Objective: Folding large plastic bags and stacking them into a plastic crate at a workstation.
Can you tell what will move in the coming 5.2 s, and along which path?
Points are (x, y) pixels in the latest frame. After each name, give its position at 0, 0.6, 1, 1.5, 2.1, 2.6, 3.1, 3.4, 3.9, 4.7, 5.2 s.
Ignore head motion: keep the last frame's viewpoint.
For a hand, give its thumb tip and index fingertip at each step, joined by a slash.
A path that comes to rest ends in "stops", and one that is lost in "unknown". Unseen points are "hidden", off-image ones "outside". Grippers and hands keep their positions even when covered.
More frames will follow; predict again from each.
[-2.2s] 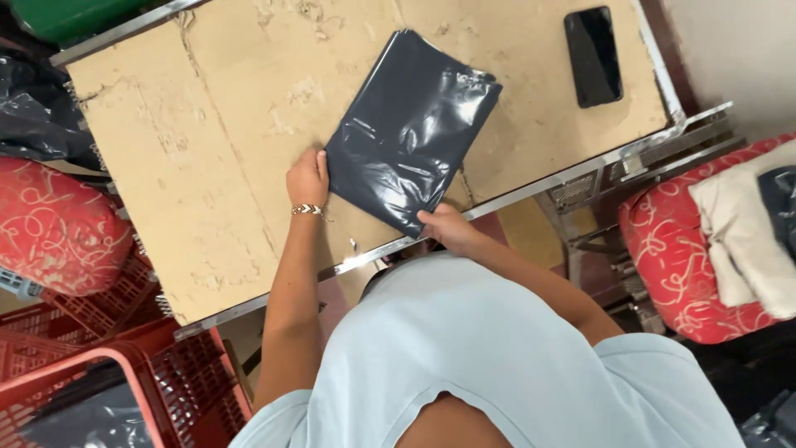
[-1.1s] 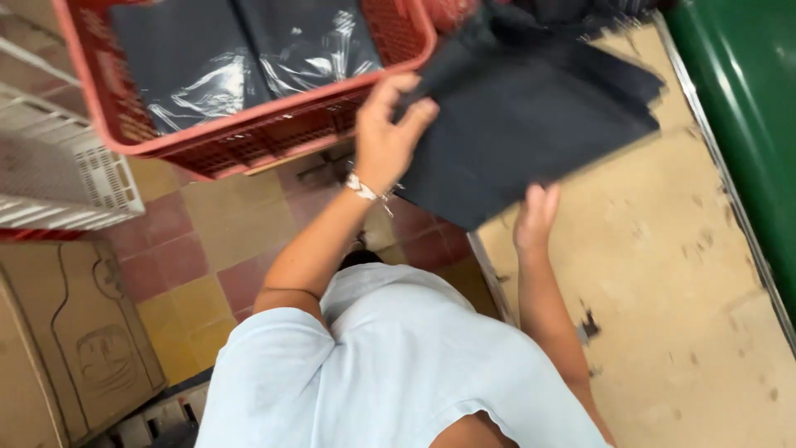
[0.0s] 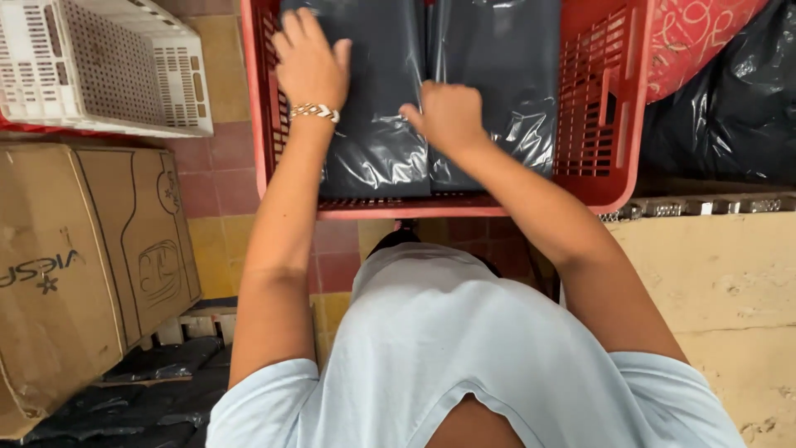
dark gray plastic bag: (367, 93) (346, 89) (347, 79) (359, 92) (342, 86) (494, 271) stops
left hand: (347, 41)/(300, 9) (402, 41)/(335, 11) (404, 38)/(337, 8) (418, 44)/(351, 17) (428, 67)/(387, 21) (627, 398)/(644, 376) (604, 447)/(612, 432) (630, 447)/(637, 433) (696, 357)/(696, 349) (686, 355)/(678, 350) (686, 354)/(681, 350)
right hand: (400, 109)/(434, 107) (324, 181)/(337, 174) (338, 179)/(356, 174) (372, 203)/(360, 191) (591, 311)/(581, 303) (627, 446)/(629, 438) outside outside outside outside outside

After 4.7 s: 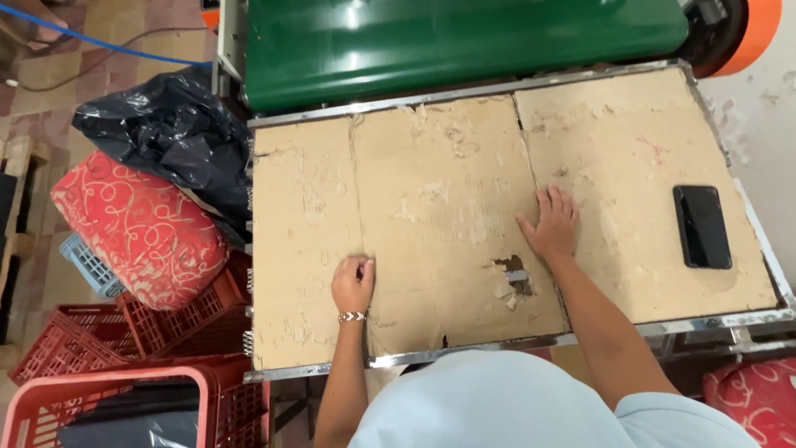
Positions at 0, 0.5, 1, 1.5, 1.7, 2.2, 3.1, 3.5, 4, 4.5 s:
dark gray plastic bag: hidden hidden hidden hidden hidden hidden (397, 72) (431, 165) (509, 390) (477, 209)
left hand: (371, 260)/(369, 265) (371, 259)/(368, 264) (370, 260)/(367, 264) (368, 262)/(366, 267) (374, 245)/(373, 250) (396, 139)/(397, 146) (357, 136)/(366, 150) (369, 281)/(369, 274) (336, 417)/(328, 416) (332, 165)/(291, 154)
right hand: (517, 212)/(539, 191) (518, 212)/(539, 192) (518, 214)/(539, 193) (518, 214)/(538, 193) (518, 214)/(538, 192) (514, 209)/(535, 189) (541, 199)/(548, 189) (582, 192)/(575, 185) (759, 444)/(743, 443) (697, 154)/(688, 121)

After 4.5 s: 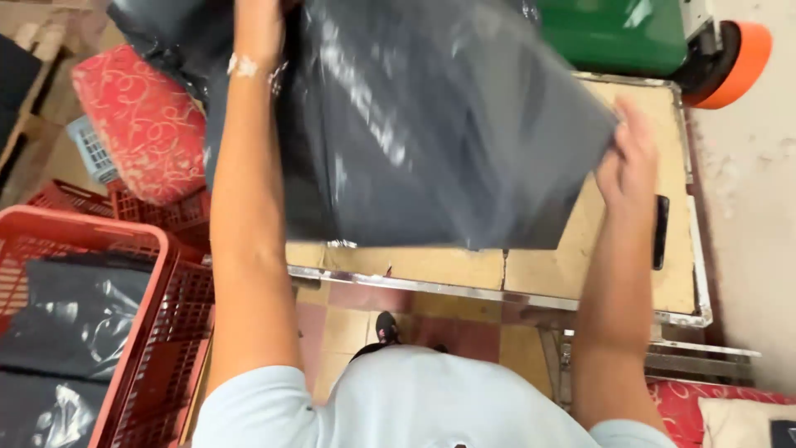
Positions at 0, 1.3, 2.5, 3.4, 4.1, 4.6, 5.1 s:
dark gray plastic bag: (423, 131) (403, 161) (414, 158) (422, 152) (419, 188) (430, 205) (437, 163)
left hand: (302, 49)/(271, 34) (261, 246)/(257, 250) (405, 155)/(402, 128) (383, 122)/(377, 96) (288, 110)/(286, 93) (318, 120)/(316, 111) (292, 92)/(293, 84)
right hand: (620, 126)/(623, 99) (551, 280)/(570, 255) (439, 152)/(446, 130) (543, 84)/(557, 66) (538, 130)/(534, 119) (519, 134)/(526, 125) unknown

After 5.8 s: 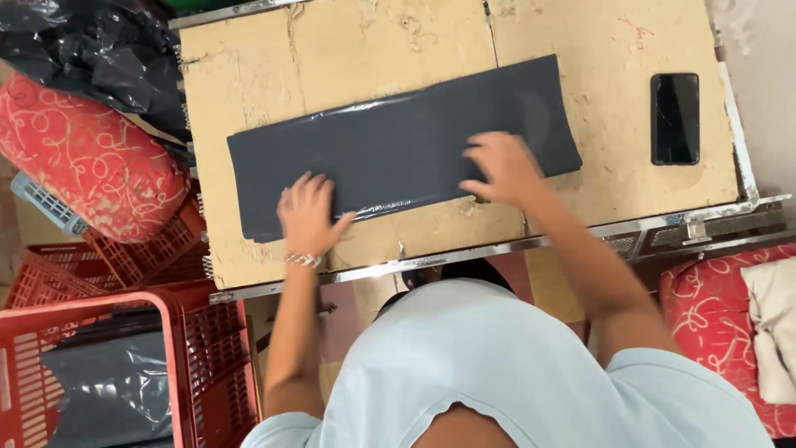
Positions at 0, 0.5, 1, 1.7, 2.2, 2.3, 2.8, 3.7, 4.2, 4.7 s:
dark gray plastic bag: (404, 149) (405, 143) (406, 149) (417, 167) (469, 179) (481, 162) (474, 168) (486, 181) (190, 321) outside
left hand: (354, 216)/(334, 183) (321, 192)/(280, 170) (353, 155)/(322, 118) (353, 261)/(345, 260) (386, 151)/(402, 190) (395, 171)/(395, 184) (402, 179)/(393, 189) (466, 142)/(454, 125) (127, 444)/(120, 435) outside
right hand: (460, 182)/(466, 154) (467, 148)/(486, 107) (462, 107)/(478, 67) (378, 258)/(367, 220) (487, 218)/(468, 226) (492, 216)/(474, 220) (484, 230)/(478, 229) (520, 197)/(525, 178) (311, 305)/(311, 283) outside

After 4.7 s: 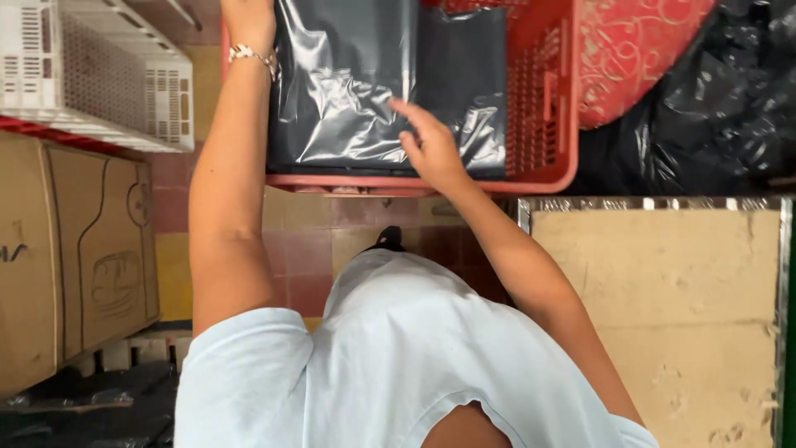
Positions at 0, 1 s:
dark gray plastic bag: (348, 81) (318, 89)
left hand: outside (388, 65)/(331, 24)
right hand: (408, 134)/(393, 105) (353, 181)/(359, 177)

